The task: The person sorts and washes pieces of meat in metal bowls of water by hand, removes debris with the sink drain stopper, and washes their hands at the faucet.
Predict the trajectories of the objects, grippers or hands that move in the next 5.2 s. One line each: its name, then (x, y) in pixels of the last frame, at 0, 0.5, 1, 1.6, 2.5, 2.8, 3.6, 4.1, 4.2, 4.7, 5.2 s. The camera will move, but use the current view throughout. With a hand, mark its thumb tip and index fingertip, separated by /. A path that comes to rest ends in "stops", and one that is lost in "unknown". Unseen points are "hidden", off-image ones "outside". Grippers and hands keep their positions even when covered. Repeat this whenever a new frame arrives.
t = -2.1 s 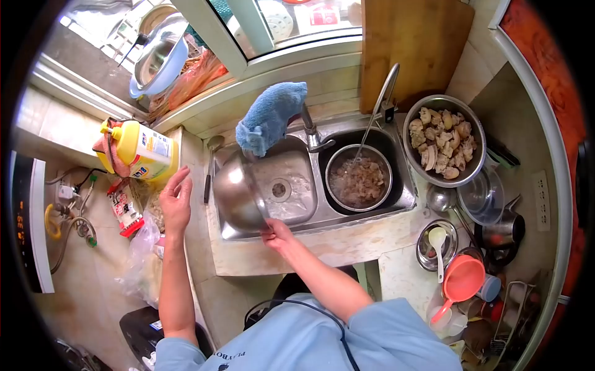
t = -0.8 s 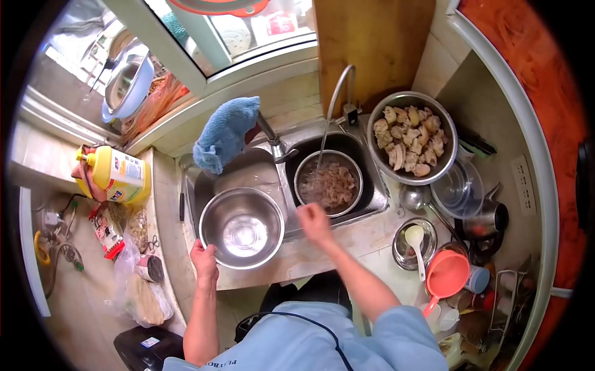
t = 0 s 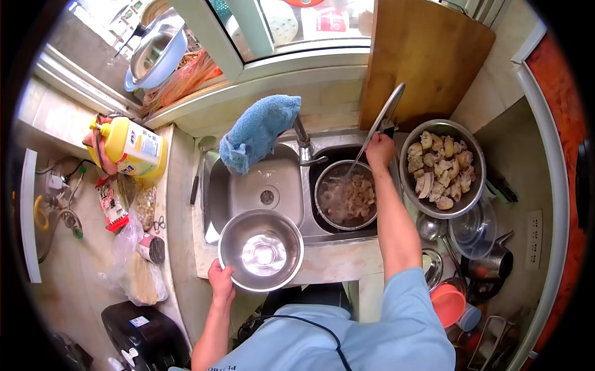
small steel bowl: (261, 249) (260, 253) (259, 258) (245, 253) (225, 238) (228, 241) (224, 241) (215, 229) (216, 227) (219, 220) (219, 222)
large steel bowl: (347, 195) (348, 194) (346, 187) (349, 202) (307, 261) (298, 265) (303, 264) stops
small chopped meat pieces: (350, 197) (347, 197) (345, 190) (347, 204) (301, 260) (288, 265) (285, 271) (278, 272) (278, 274) (264, 283) (266, 278)
left hand: (232, 268)/(229, 260) (234, 270)/(233, 261) (240, 279)/(241, 274) (231, 277)/(233, 273) (219, 268)/(225, 265) (220, 271)/(225, 269) (217, 271)/(223, 269) (210, 261)/(213, 256) (210, 259)/(212, 254) (211, 249)/(215, 246) (212, 252)/(215, 248)
right hand: (373, 132)/(373, 141) (370, 205)/(369, 205) (367, 206)/(365, 203) (375, 226)/(374, 219) (336, 280)/(334, 272) (331, 272)/(339, 257) (290, 263)/(289, 241) (286, 263)/(290, 253) (290, 263)/(292, 252) (218, 232)/(223, 216) (288, 274)/(292, 246)

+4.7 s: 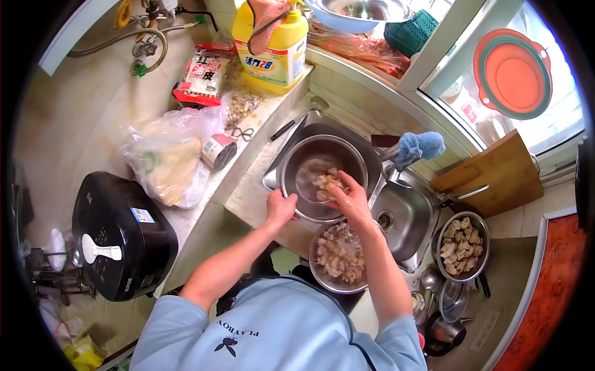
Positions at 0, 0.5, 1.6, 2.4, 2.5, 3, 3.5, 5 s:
small steel bowl: (322, 176) (314, 176) (318, 184) (315, 185) (314, 185) (315, 185) (319, 183) (310, 189)
small chopped meat pieces: (339, 252) (335, 249) (343, 248) (336, 249) (336, 248) (335, 248) (352, 215) (308, 190)
left hand: (293, 194)/(295, 194) (286, 197)/(287, 195) (288, 200)/(290, 199) (286, 200)/(288, 199) (286, 201)/(289, 200) (287, 202)/(289, 199) (291, 199)/(293, 196) (281, 208)/(283, 205)
right hand: (334, 188)/(336, 177) (341, 255)/(360, 235) (353, 243)/(354, 232) (322, 256)/(339, 226) (323, 255)/(338, 226) (335, 244)/(337, 233) (344, 216)/(349, 204) (335, 243)/(338, 237)

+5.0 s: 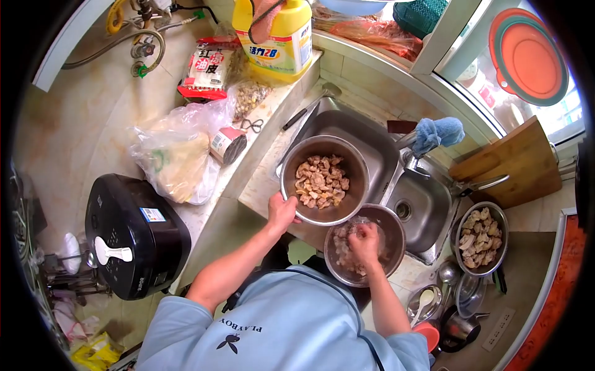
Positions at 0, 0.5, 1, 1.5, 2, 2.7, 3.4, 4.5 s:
small steel bowl: (324, 180) (326, 178) (324, 176) (315, 175) (292, 187) (289, 206) (296, 201) (285, 205)
small chopped meat pieces: (322, 181) (322, 179) (317, 179) (315, 179) (293, 190) (289, 209) (297, 205) (291, 203)
small brown scrap: hidden hidden hidden (355, 168) (372, 169) stops
left hand: (294, 200)/(296, 197) (296, 198)/(299, 198) (294, 198)/(297, 197) (289, 200)/(292, 195) (268, 212)/(271, 211) (265, 230)/(267, 225) (272, 224)/(273, 219) (269, 218)/(267, 216)
right hand: (351, 236)/(355, 228) (344, 173)/(351, 168) (334, 166)/(339, 158) (359, 162)/(347, 166) (372, 231)/(378, 224) (337, 246)/(348, 224) (348, 222)/(354, 211) (399, 246)/(400, 248)

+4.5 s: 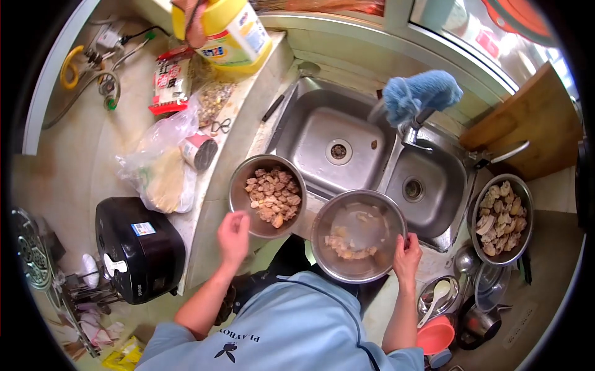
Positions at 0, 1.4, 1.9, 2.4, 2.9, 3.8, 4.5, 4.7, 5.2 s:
left hand: (246, 219)/(245, 216) (335, 145)/(336, 145) (333, 148)/(333, 147) (337, 149)/(338, 149) (335, 144)/(333, 142) (355, 143)/(361, 149) (375, 221)/(379, 218) (374, 225)/(379, 221) (355, 236)/(355, 234)
right hand: (400, 237)/(403, 238) (405, 238)/(405, 240) (405, 238)/(405, 240) (404, 238)/(406, 240) (405, 238)/(406, 239) (405, 235)/(405, 238) (402, 237)/(411, 228) (376, 243)/(384, 228) (359, 243)/(365, 235)

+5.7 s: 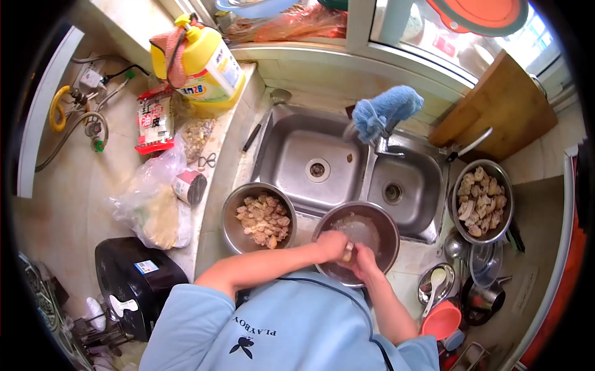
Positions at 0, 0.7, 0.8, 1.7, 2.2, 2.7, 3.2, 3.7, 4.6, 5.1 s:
left hand: (343, 254)/(343, 246) (350, 216)/(364, 224) (352, 216)/(366, 224) (283, 212)/(298, 215) (306, 227)/(309, 222) (342, 244)/(343, 239) (340, 254)/(337, 255) (354, 233)/(357, 230) (334, 223)/(337, 234) (342, 224)/(352, 233)
right hand: (355, 243)/(345, 241) (377, 239)/(361, 233) (381, 243)/(364, 237) (365, 247)/(368, 240) (368, 238)/(370, 222) (360, 241)/(361, 237) (358, 246)/(357, 238) (373, 243)/(370, 237) (365, 239)/(365, 236) (351, 248)/(350, 243)

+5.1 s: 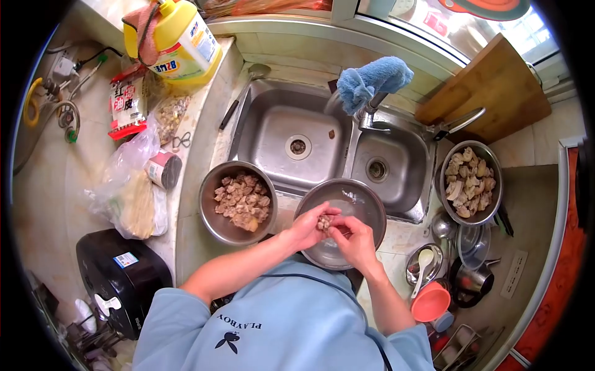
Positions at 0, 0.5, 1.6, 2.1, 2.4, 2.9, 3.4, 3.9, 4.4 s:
large steel bowl: (340, 224) (340, 224) (340, 224) (340, 224) (340, 224) (340, 224) (343, 195) (333, 170) (306, 155)
left hand: (326, 203)/(337, 212) (322, 191)/(323, 210) (298, 181)/(297, 204) (280, 117)/(274, 139) (243, 178)/(241, 185) (275, 188)/(275, 179) (238, 189)/(238, 180) (245, 172)/(244, 163) (234, 175)/(233, 165)
right hand: (336, 229)/(335, 223) (343, 235)/(343, 232) (340, 223)/(342, 217) (318, 227)/(317, 224) (334, 225)/(334, 216) (375, 229)/(375, 224) (372, 216)/(374, 204) (362, 186)/(364, 181) (337, 176)/(342, 177)

